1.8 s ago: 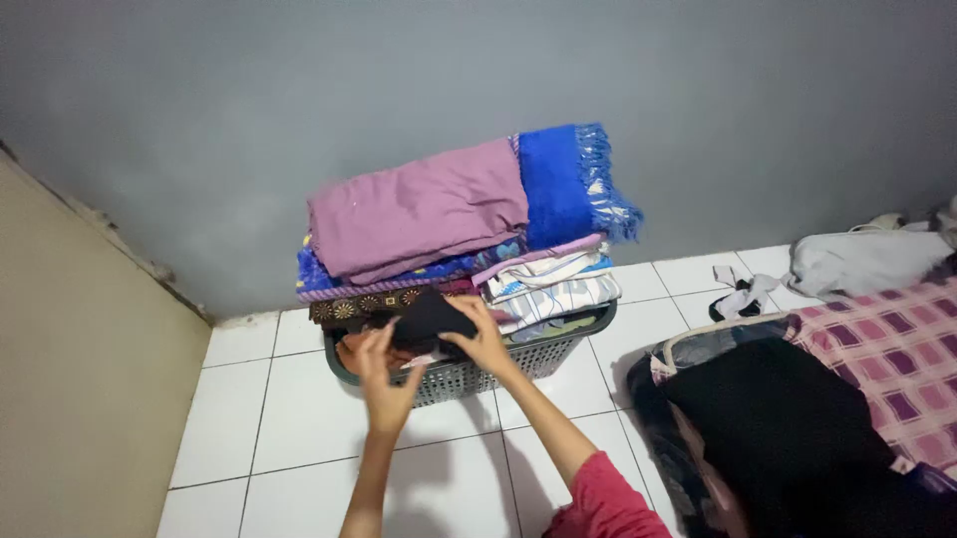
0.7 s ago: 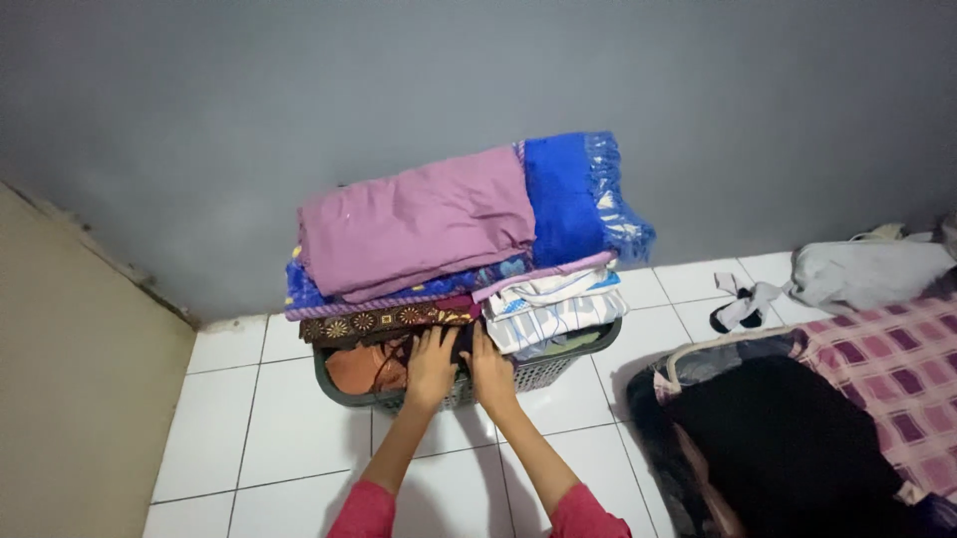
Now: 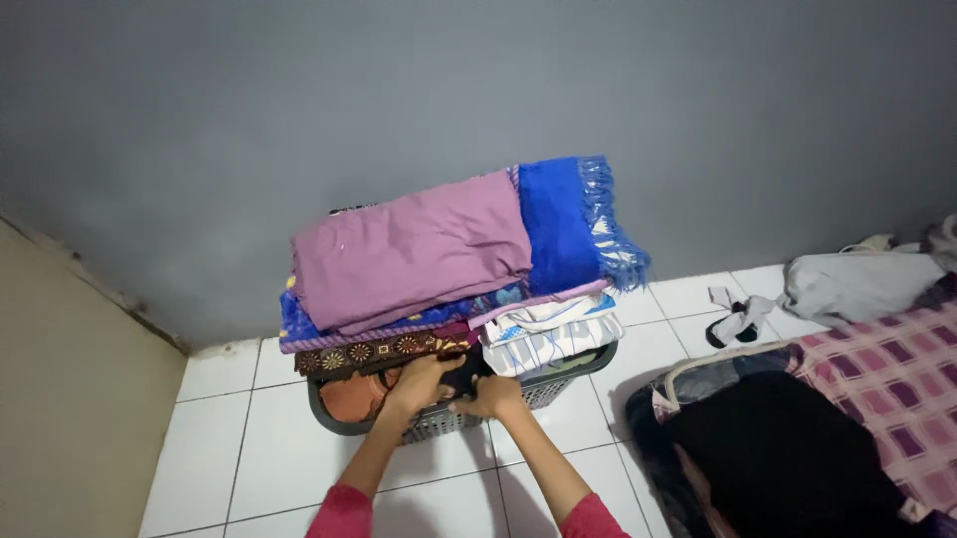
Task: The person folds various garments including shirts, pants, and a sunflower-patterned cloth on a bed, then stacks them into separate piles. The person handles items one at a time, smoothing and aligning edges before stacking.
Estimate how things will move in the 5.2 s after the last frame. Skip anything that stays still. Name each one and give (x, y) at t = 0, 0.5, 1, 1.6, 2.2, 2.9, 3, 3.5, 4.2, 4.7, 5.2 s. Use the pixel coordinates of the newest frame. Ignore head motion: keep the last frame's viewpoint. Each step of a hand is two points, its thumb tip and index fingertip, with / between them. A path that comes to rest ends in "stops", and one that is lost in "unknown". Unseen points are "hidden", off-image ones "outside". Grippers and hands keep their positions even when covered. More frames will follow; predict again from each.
small black garment: (465, 374) (466, 361) (449, 344) (453, 346) (453, 346) hidden hidden hidden hidden hidden hidden
white and black socks: (739, 320) (739, 320) (739, 320) (739, 320) (739, 320) (739, 320) (739, 320) (739, 320) (737, 318) (759, 301) (839, 319)
left hand: (454, 391)/(463, 361) (452, 380)/(459, 353) (460, 365)/(459, 348) (418, 384)/(428, 377) (560, 400)/(560, 404) (715, 357)/(723, 347) (724, 351)/(730, 344) (738, 353)/(752, 330) (736, 349)/(731, 338) (745, 290)/(742, 281) (800, 278)/(774, 290)
right hand: (452, 407)/(481, 392) (472, 395)/(466, 377) (520, 408)/(516, 394) (513, 438)/(503, 428) (641, 418)/(632, 408) (750, 352)/(757, 331) (758, 352)/(768, 329) (773, 359)/(781, 340) (775, 359)/(781, 338) (760, 330)/(777, 325) (859, 362)/(870, 334)

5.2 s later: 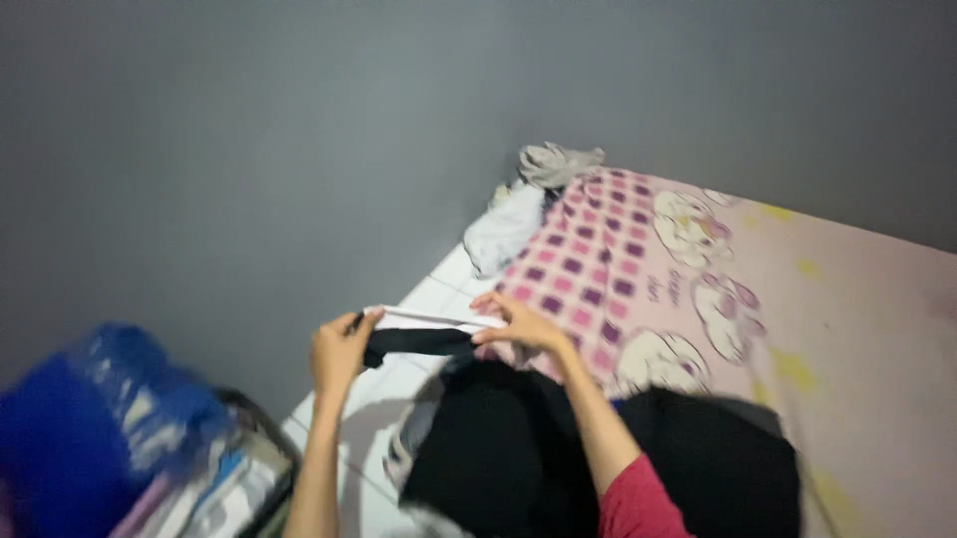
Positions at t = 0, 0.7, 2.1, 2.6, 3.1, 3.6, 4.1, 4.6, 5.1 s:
white and black socks: (423, 332) (636, 443) (628, 408) (644, 413) (630, 417) (568, 409) (546, 406) stops
left hand: (377, 314)/(371, 334) (507, 413)/(490, 353) (533, 412)/(522, 395) (623, 472)/(638, 459) (648, 512)/(630, 460) outside/(668, 496) outside/(695, 506) outside outside
right hand: (472, 341)/(470, 306) (751, 397)/(777, 384) (791, 476)/(734, 460) (737, 412)/(744, 399) (702, 444)/(735, 430) (603, 473)/(590, 443) (691, 501)/(689, 464) outside outside

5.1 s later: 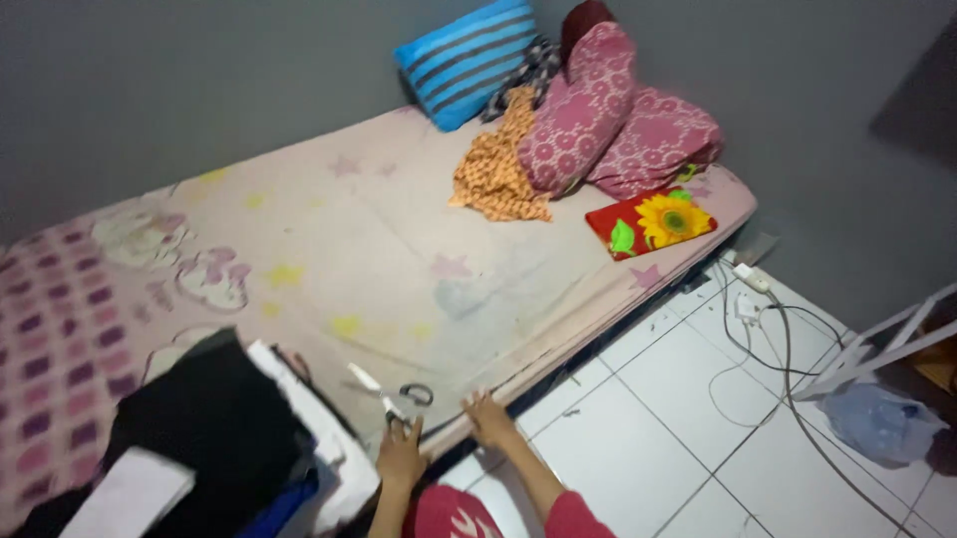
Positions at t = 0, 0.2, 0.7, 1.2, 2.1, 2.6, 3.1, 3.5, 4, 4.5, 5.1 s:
red sunflower-patterned cloth: (652, 223) (652, 223) (652, 223) (652, 223) (645, 225) (584, 275) (493, 339) (421, 328) (84, 355) (102, 475) (62, 448)
black-handled scissors: (389, 399) (393, 399) (410, 337) stops
left hand: (432, 454)/(419, 414) (435, 451)/(425, 423) (506, 386)/(511, 358) (481, 386)/(522, 352) (526, 342)/(498, 354) (503, 364)/(494, 351) (453, 369)/(462, 368) (374, 341)/(322, 324) (10, 468)/outside outside outside
right hand: (468, 431)/(459, 398) (475, 427)/(461, 404) (492, 423)/(486, 425) (607, 286)/(608, 286) (616, 260)/(618, 259) (523, 315)/(520, 311) (512, 385)/(494, 380) (470, 299)/(460, 292) (233, 344)/(290, 285) (264, 457)/(243, 418) (194, 331)/(182, 324)

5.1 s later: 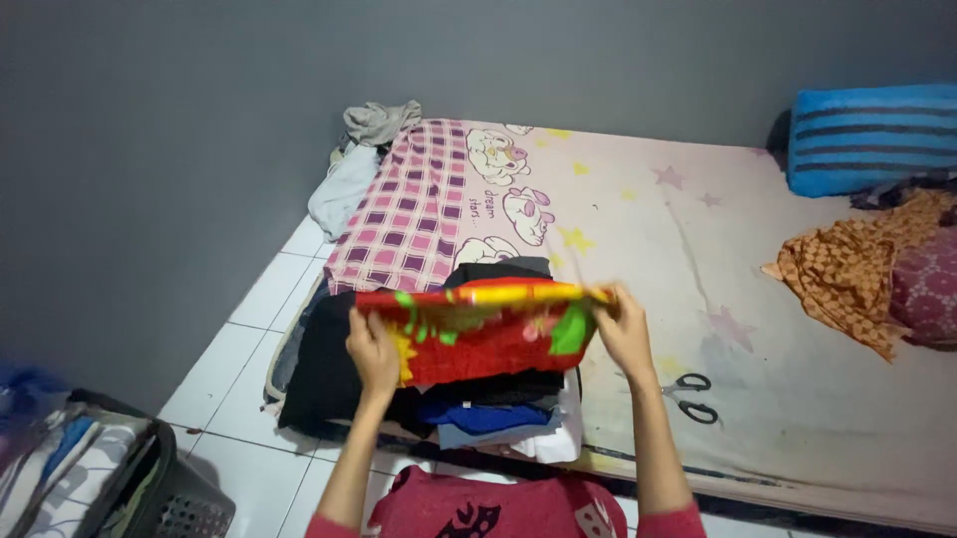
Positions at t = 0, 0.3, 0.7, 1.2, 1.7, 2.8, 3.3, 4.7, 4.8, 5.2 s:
red sunflower-patterned cloth: (486, 326) (485, 240) (500, 261) (491, 320) (494, 327) (497, 335) stops
left hand: (368, 314)/(373, 304) (325, 209)/(332, 206) (398, 206)/(395, 201) (374, 341)/(402, 336) (506, 323)/(497, 290) (365, 364)/(365, 354) (384, 422)/(379, 392) unknown
right hand: (592, 302)/(589, 292) (635, 190)/(647, 180) (588, 207)/(592, 193) (597, 362)/(575, 357) (512, 317)/(518, 296) (599, 342)/(597, 340) (467, 360)/(464, 331) (492, 363)/(492, 330) (492, 363)/(493, 330) (513, 342)/(514, 322)

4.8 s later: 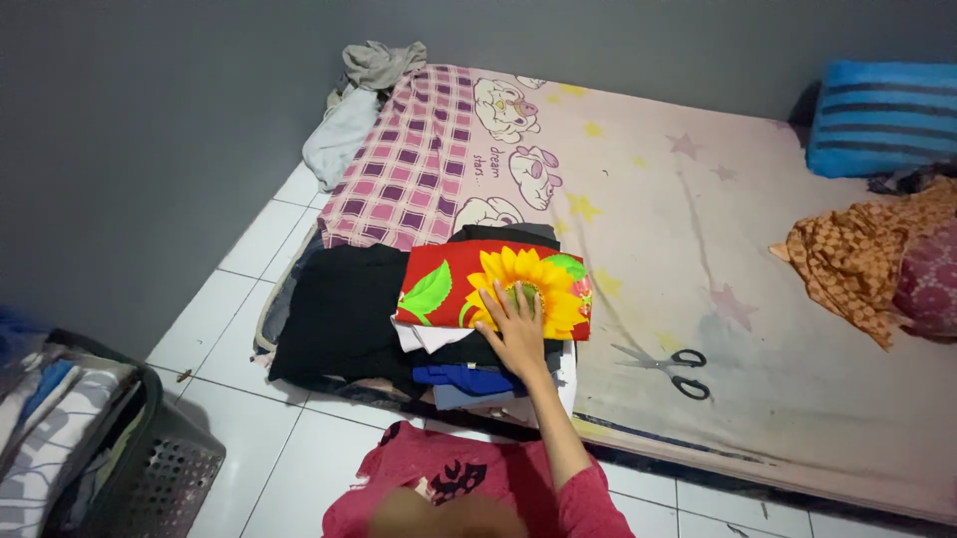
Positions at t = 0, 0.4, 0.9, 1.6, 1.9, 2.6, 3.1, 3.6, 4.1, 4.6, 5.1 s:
red sunflower-patterned cloth: (495, 290) (495, 290) (495, 290) (495, 290) (495, 290) (480, 289) (540, 304) (589, 205) (692, 299) (758, 345) (758, 345)
black-handled scissors: (668, 368) (668, 368) (668, 368) (673, 398) (729, 407) (714, 408) stops
folded black garment: (473, 351) (473, 351) (473, 351) (473, 351) (473, 351) (473, 351) (473, 351) (473, 351) (473, 351) (473, 351) (486, 296)
left hand: (532, 484)/(518, 521) (503, 283)/(492, 285) (515, 302)/(507, 278) (582, 419)/(585, 419) (581, 433)/(580, 435) (428, 342)/(412, 332) (479, 282)/(433, 280) (520, 195)/(512, 191) (594, 259)/(593, 248) (552, 312)/(539, 275) (475, 319)/(450, 292)
right hand: (476, 324)/(479, 291) (498, 304)/(501, 284) (576, 333)/(576, 318) (668, 417)/(673, 386) (687, 396)/(706, 387) (555, 279)/(562, 283) (602, 293)/(597, 299) (681, 199)/(677, 214) (783, 314)/(788, 317) (695, 339)/(704, 334) (495, 300)/(508, 289)

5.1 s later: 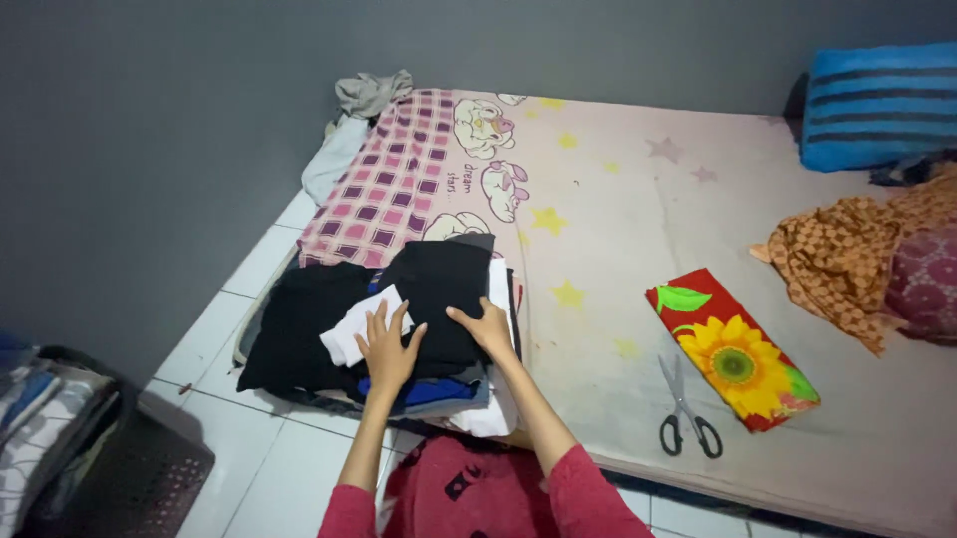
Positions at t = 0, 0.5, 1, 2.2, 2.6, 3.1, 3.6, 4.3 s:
white and black socks: (362, 326) (355, 329) (429, 270) (642, 353) (682, 372) outside (898, 448) (898, 448)
folded black garment: (438, 303) (431, 296) (636, 250) (770, 354) (865, 412) stops
folded black garment: hidden hidden (463, 296) (463, 296) (463, 296) (463, 296) (463, 296) (411, 284)
left hand: (428, 325)/(406, 300) (383, 328)/(364, 307) (398, 286)/(396, 283) (592, 343)/(604, 337) (652, 363)/(651, 351) (617, 374)/(622, 355) (483, 347)/(458, 311) (397, 310)/(365, 308)
right hand: (450, 307)/(468, 296) (442, 297)/(437, 279) (670, 214)/(672, 207) (828, 399)/(864, 407) (867, 450)/(912, 478) (902, 456)/(917, 429) (722, 397)/(744, 375) (443, 306)/(457, 308)

